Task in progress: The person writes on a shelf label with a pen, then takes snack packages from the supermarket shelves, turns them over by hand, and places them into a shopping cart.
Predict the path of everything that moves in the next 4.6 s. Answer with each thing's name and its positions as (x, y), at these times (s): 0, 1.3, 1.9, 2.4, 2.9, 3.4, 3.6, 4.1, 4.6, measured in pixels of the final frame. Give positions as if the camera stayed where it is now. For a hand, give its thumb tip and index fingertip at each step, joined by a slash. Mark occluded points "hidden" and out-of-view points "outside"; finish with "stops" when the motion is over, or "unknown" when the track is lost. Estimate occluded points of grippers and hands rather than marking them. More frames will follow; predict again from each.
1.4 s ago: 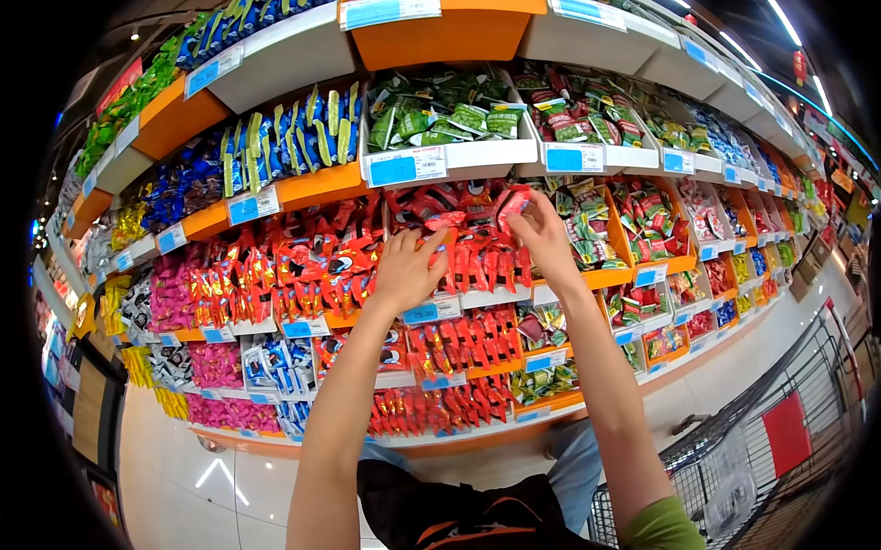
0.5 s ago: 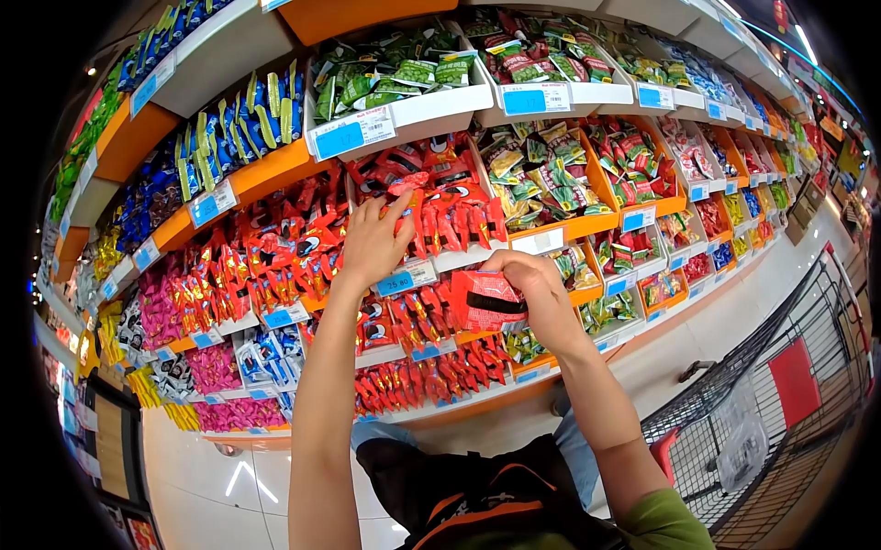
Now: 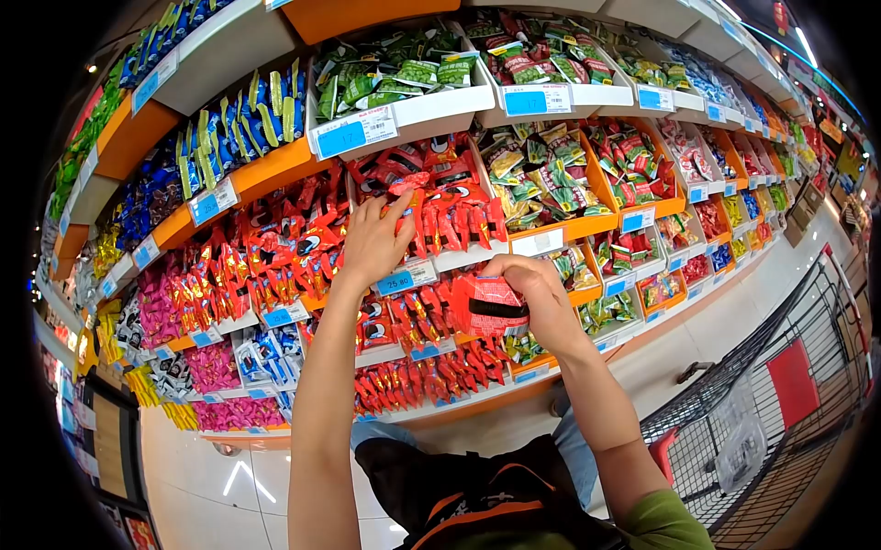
red snack packet: hidden hidden (374, 193) (498, 305) (511, 356) (497, 389) (496, 387) (473, 314) (400, 181)
left hand: (409, 220)/(406, 192) (410, 223)/(398, 207) (411, 222)/(407, 198) (410, 219)/(407, 192) (409, 220)/(407, 191) (410, 220)/(406, 191) (408, 220)/(406, 191) (409, 222)/(406, 191) (370, 190)/(371, 174)
right hand: (510, 271)/(485, 290) (371, 179)/(377, 176) (402, 174)/(395, 168) (472, 276)/(473, 288) (501, 315)/(499, 328) (509, 351)/(518, 367) (505, 344)/(521, 366) (456, 265)/(450, 279) (410, 191)/(406, 174)

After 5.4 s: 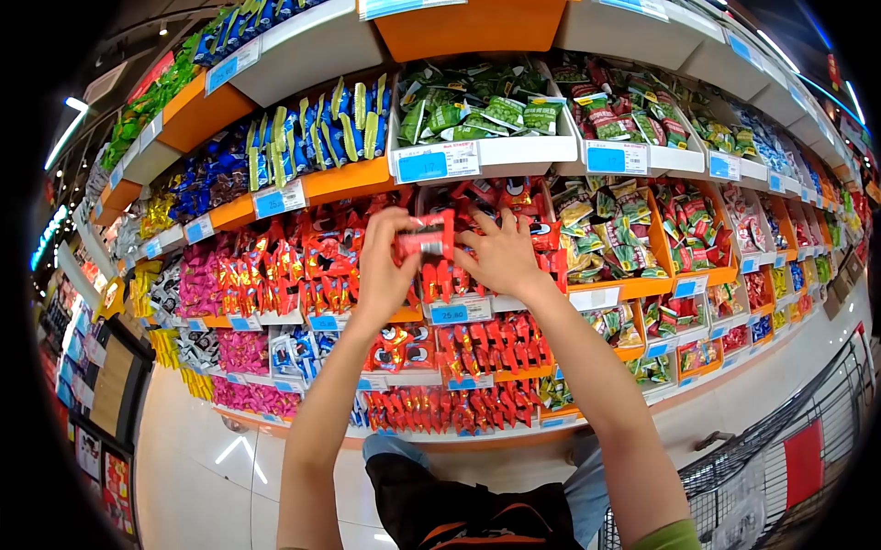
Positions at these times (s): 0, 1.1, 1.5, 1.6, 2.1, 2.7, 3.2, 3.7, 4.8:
red snack packet: (427, 236) (460, 351) (447, 219) (460, 213) hidden hidden hidden hidden hidden
red snack packet: hidden hidden hidden hidden hidden hidden (412, 288) (406, 368) (424, 383)
left hand: (416, 256)/(411, 227) (443, 366)/(437, 333) (433, 209)/(431, 214) (445, 195)/(440, 196) (438, 213)/(442, 182) (436, 222)/(418, 197) (405, 299)/(404, 246) (384, 382)/(405, 322) (405, 391)/(419, 343)

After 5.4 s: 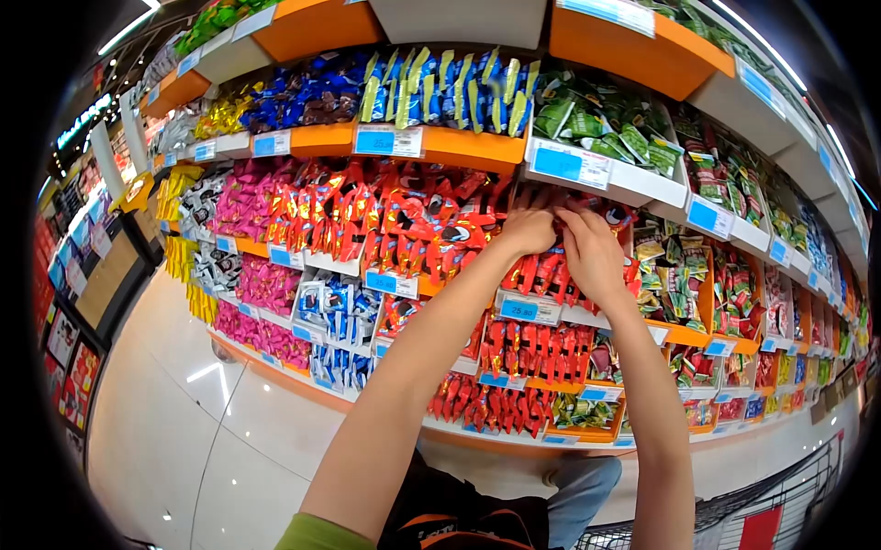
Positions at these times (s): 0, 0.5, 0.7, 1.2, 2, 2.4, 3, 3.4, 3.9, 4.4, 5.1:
red snack packet: hidden hidden hidden hidden (519, 410) (540, 420) (537, 423) (532, 425) (523, 422) (516, 423) (518, 428)
left hand: (546, 221)/(555, 201) (425, 201)/(418, 175) (416, 201)/(419, 179) (418, 201)/(431, 179) (502, 439)/(490, 406) (522, 448)/(513, 420) (524, 454)/(515, 423) (530, 453)/(518, 402) (521, 447)/(516, 404) stops
right hand: (571, 230)/(566, 207) (549, 219)/(550, 207) (530, 229)/(525, 218) (508, 250)/(503, 238) (546, 407)/(552, 389) (567, 420)/(571, 402) (563, 421)/(568, 403) (562, 419)/(565, 403) (553, 415)/(556, 399) (546, 418)/(548, 401) (549, 424)/(552, 408)

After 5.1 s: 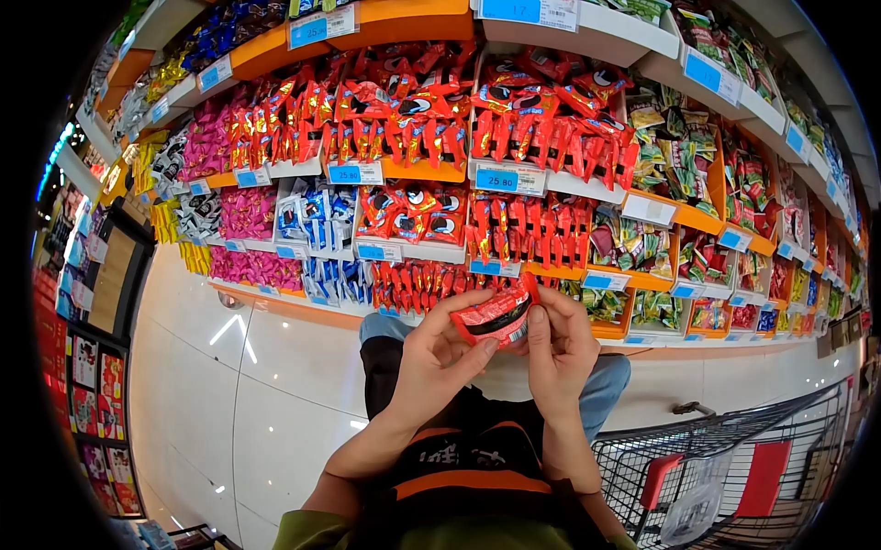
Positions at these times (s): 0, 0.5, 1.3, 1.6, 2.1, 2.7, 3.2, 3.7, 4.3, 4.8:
red snack packet: (496, 316) (497, 318) (506, 326) (387, 162) hidden hidden hidden hidden hidden hidden
red snack packet: (496, 98) (496, 98) (496, 98) (496, 98) (496, 98) (505, 101) (497, 80) (565, 273) (554, 301) (552, 304)
left hand: (494, 344)/(485, 292) (495, 346)/(487, 296) (495, 350)/(501, 307) (394, 174)/(397, 138) (390, 85)/(390, 70) (488, 106)/(509, 89) (476, 80)/(475, 62) (540, 268)/(546, 246) (526, 307)/(541, 286) (518, 306)/(535, 294)
right hand: (534, 310)/(537, 290) (535, 314)/(538, 294) (539, 319)/(540, 296) (535, 325)/(535, 302) (510, 329)/(503, 313) (517, 336)/(510, 320) (531, 341)/(524, 326) (575, 298)/(593, 261) (575, 313)/(583, 279) (572, 316)/(582, 278)

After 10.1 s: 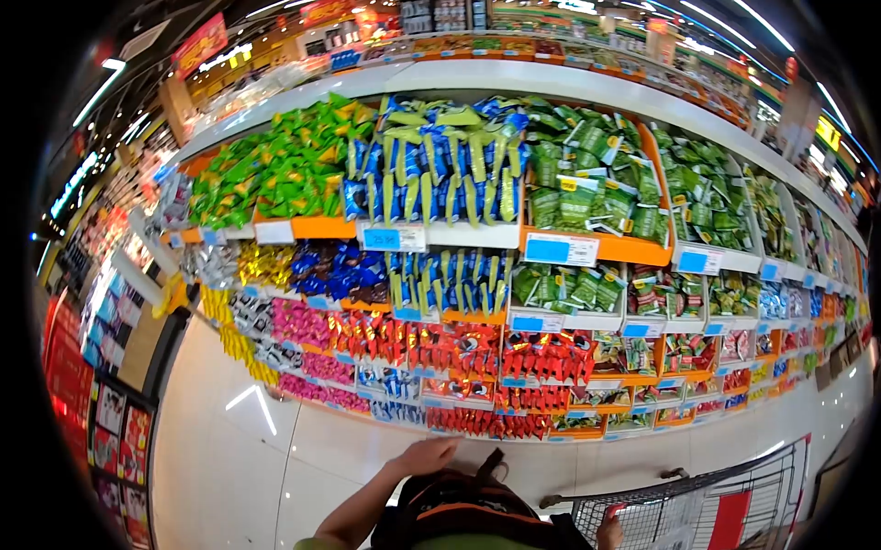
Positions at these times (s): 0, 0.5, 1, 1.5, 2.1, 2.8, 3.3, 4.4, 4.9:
bunch of blue and green snack packets: (498, 121) (498, 121) hidden hidden (507, 123) (492, 113) (475, 89) (469, 328) (442, 331)
left hand: (455, 452)/(464, 437) (402, 296)/(421, 265) (466, 116)/(479, 100) (467, 115)/(483, 96) (481, 150)/(523, 107) (469, 129)/(496, 105) (451, 105)/(485, 79) (452, 333)/(469, 306) (435, 345)/(438, 311)
right hand: (608, 517)/(610, 519) (608, 509)/(614, 500) (570, 503)/(572, 499) (561, 475)/(561, 483) (558, 473)/(560, 480) (557, 474)/(559, 482) (572, 467)/(573, 473) (490, 385)/(516, 340) (473, 385)/(496, 341)

